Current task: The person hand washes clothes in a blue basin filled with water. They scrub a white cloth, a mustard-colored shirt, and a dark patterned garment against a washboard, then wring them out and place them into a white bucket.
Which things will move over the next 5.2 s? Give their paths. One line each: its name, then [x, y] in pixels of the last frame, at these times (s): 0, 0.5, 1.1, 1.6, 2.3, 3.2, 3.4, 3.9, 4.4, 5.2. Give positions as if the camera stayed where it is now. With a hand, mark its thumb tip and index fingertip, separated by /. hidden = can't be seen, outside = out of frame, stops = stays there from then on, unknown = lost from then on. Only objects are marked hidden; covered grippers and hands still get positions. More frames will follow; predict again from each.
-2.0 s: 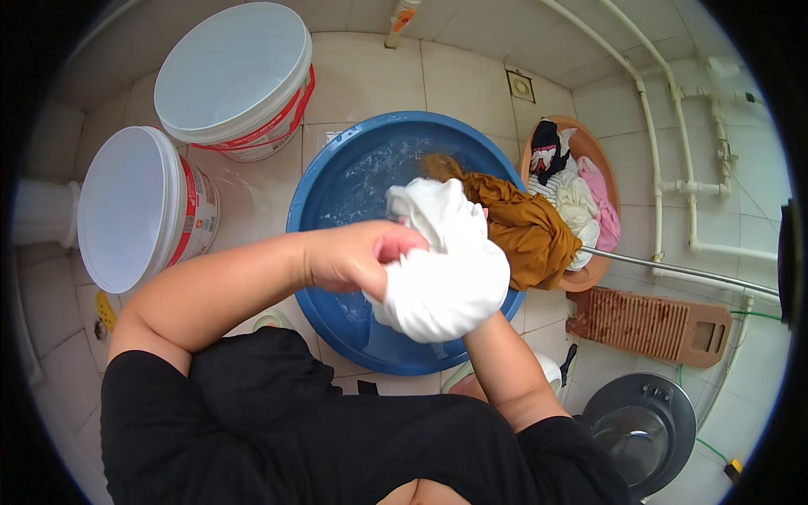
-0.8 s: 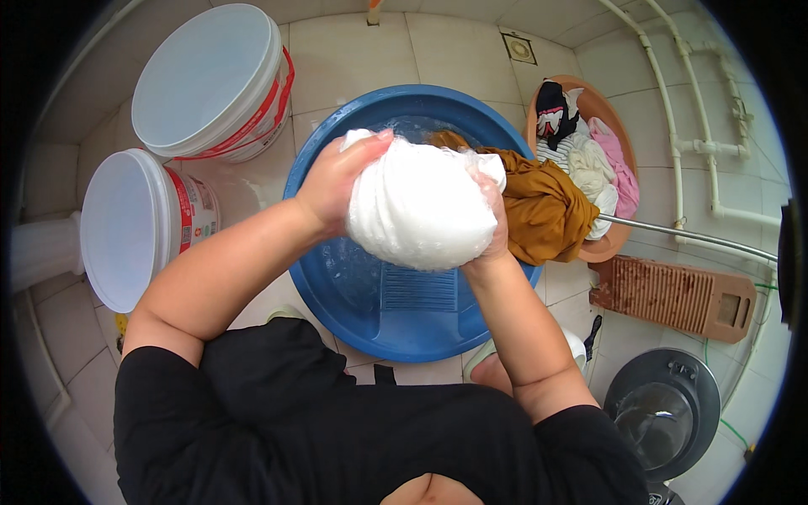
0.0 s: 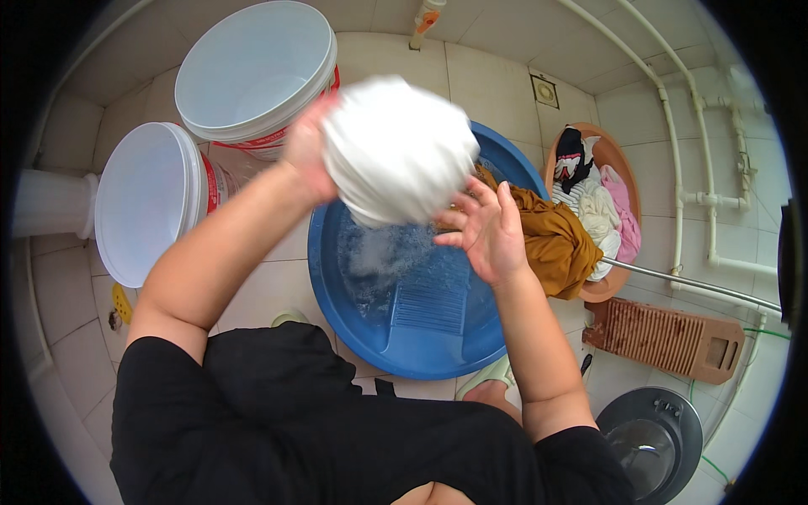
plain white cloth: [398, 151] [287, 68] hidden hidden hidden hidden hidden hidden hidden hidden
cream garment with light blue patch: [598, 211] [598, 211] [590, 200] [575, 163] [419, 210] [403, 202] [405, 210] [408, 212] [402, 209] [427, 281]
left hand: [338, 98]/[373, 100] [222, 59]/[232, 51] [304, 180]/[313, 177] [431, 195]/[430, 193] [381, 244]/[379, 200] [380, 250]/[352, 216] [393, 254]/[363, 209] [383, 224]/[364, 202] [374, 219]/[369, 197] [417, 315]/[423, 298]
right hand: [498, 182]/[455, 176] [545, 224]/[533, 223] [582, 223]/[594, 210] [608, 166]/[601, 167] [410, 234]/[403, 196] [420, 198]/[419, 184] [425, 212]/[416, 203] [429, 198]/[427, 177] [418, 197]/[427, 184] [429, 322]/[434, 301]

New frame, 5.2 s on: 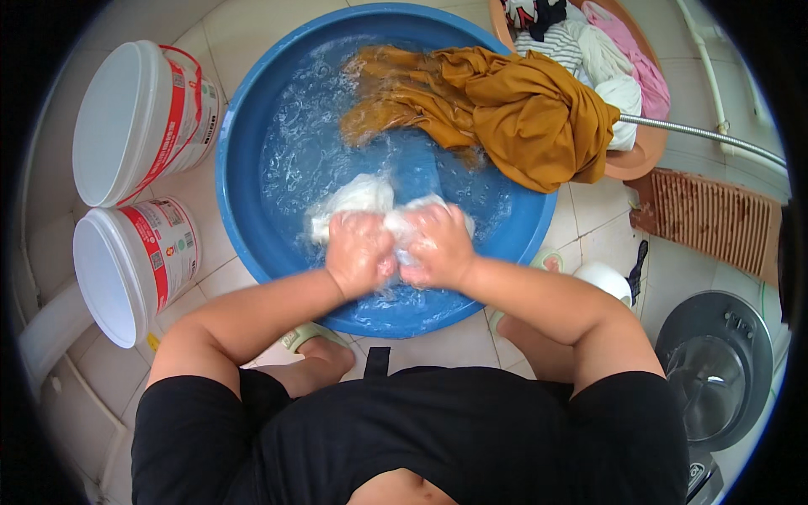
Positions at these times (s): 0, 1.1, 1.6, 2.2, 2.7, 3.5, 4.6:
cream garment with light blue patch: [384, 215] [325, 123] [346, 140] [349, 161] [393, 185] [379, 217] [368, 158]
left hand: [389, 257]/[389, 235] [311, 190]/[287, 160] [358, 176]/[356, 145] [386, 252]/[389, 216] [381, 158]/[373, 145] [387, 252]/[398, 229] [320, 116]/[305, 119]
right hand: [406, 261]/[402, 235] [364, 88]/[367, 77] [341, 156]/[352, 141] [409, 145]/[407, 147] [424, 149]/[425, 143] [400, 259]/[408, 239] [443, 124]/[439, 131]

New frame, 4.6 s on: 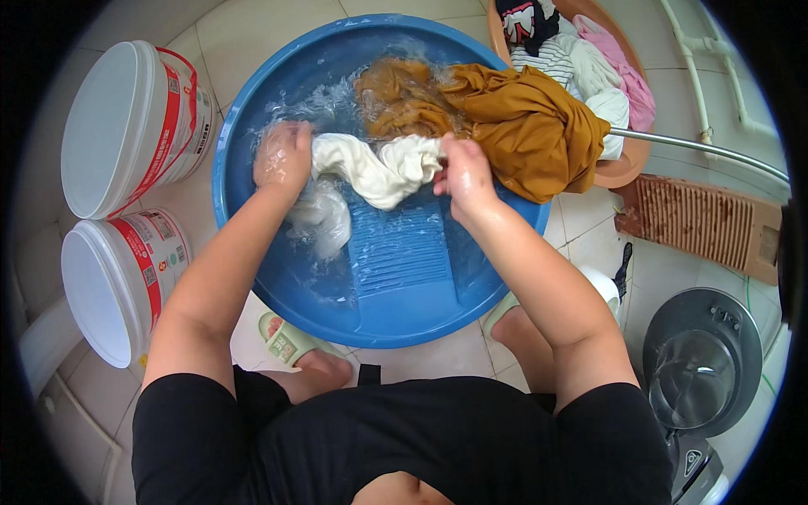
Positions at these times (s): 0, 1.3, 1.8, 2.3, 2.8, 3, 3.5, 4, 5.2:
cream garment with light blue patch: [366, 172] [441, 235] [396, 204] [395, 223] [395, 236] [393, 207] [394, 243] [398, 246] [327, 148]
left hand: [318, 128]/[301, 131] [436, 333]/[445, 289] [367, 170]/[352, 168] [378, 188]/[370, 186] [388, 234]/[385, 229] [381, 176]/[369, 172] [391, 299]/[389, 277] [392, 249]/[389, 229] [337, 184]/[313, 162]
right hand: [441, 138]/[436, 144] [456, 137]/[397, 162] [413, 157]/[411, 164] [385, 187]/[399, 185] [390, 247]/[398, 240] [388, 173]/[402, 163] [397, 292]/[397, 272] [396, 228]/[402, 224] [371, 178]/[335, 143]

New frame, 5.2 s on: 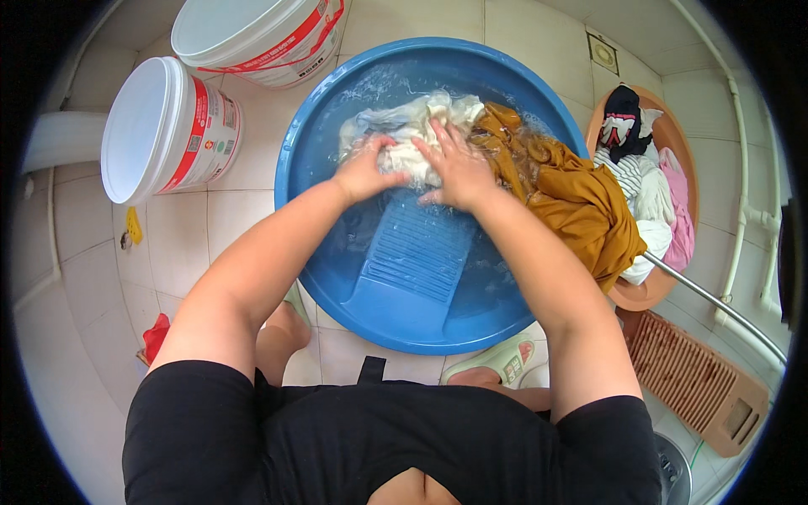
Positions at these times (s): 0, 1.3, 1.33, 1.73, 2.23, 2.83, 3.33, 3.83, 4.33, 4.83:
cream garment with light blue patch: [410, 139] [397, 200] [399, 199] [443, 116] [447, 131] [450, 133] [467, 205] [441, 214] [428, 242] [421, 257]
left hand: [401, 173]/[392, 144] [363, 161]/[375, 146] [359, 159]/[368, 142] [316, 118]/[298, 121] [419, 159]/[405, 116] [414, 134]/[416, 110] [414, 243]/[475, 201] [418, 168]/[398, 156] [424, 243]/[428, 231] [405, 264]/[409, 255]
right hand: [431, 185]/[420, 139] [477, 221]/[469, 204] [491, 202]/[484, 187] [601, 127]/[604, 118] [472, 164]/[473, 133] [494, 165]/[485, 168] [536, 141]/[462, 132] [475, 196]/[491, 189] [415, 259]/[427, 246] [410, 279]/[427, 268]

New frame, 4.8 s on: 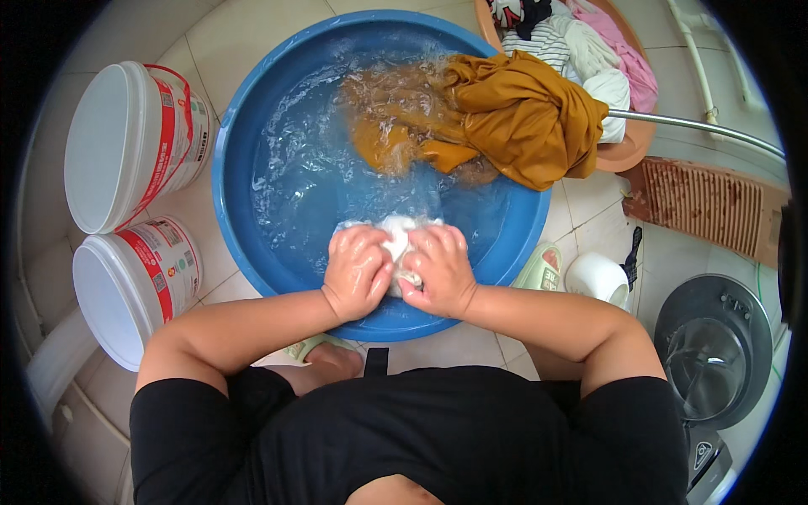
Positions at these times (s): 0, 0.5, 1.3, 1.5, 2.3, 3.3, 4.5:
cream garment with light blue patch: [398, 246] [393, 229] [393, 249] [392, 231] [311, 147] [378, 190] [395, 222]
left hand: [388, 261]/[386, 252] [390, 247]/[382, 224] [397, 247]/[380, 231] [390, 205]/[377, 199] [322, 208]/[297, 190] [410, 278]/[390, 254] [379, 223]/[368, 209]
right hand: [402, 270]/[409, 251] [395, 263]/[400, 224] [394, 252]/[397, 231] [386, 212]/[394, 201] [341, 169]/[326, 142] [396, 140]/[394, 140] [396, 242]/[396, 205]

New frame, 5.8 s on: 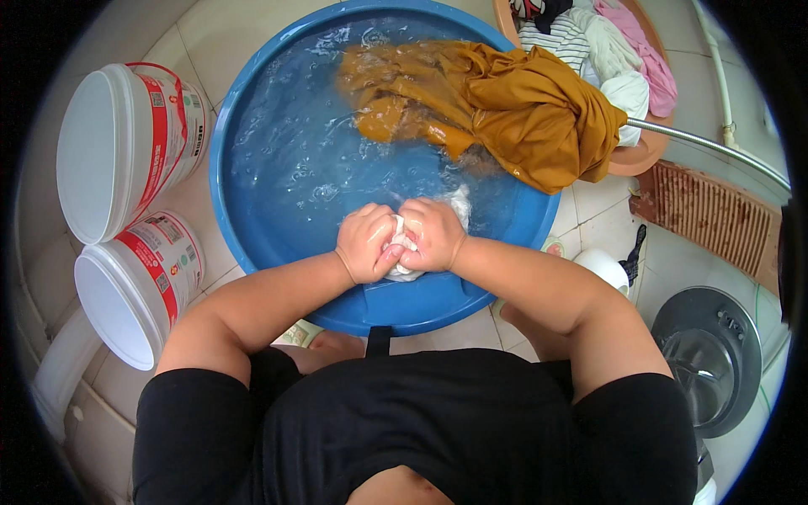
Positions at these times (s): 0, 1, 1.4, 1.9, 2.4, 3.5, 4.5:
cream garment with light blue patch: [407, 242] [339, 146] [351, 139] [372, 150] [375, 142] [303, 197] [263, 218]
left hand: [402, 247]/[393, 232] [313, 201]/[321, 144] [336, 189]/[341, 137] [341, 189]/[327, 132] [341, 183]/[337, 150] [196, 145]/[258, 123] [219, 146]/[251, 146]
right hand: [401, 251]/[411, 232] [373, 197]/[359, 160] [358, 171]/[371, 131] [444, 174]/[443, 146] [428, 175]/[436, 149] [369, 146]/[311, 141] [260, 265]/[248, 216]

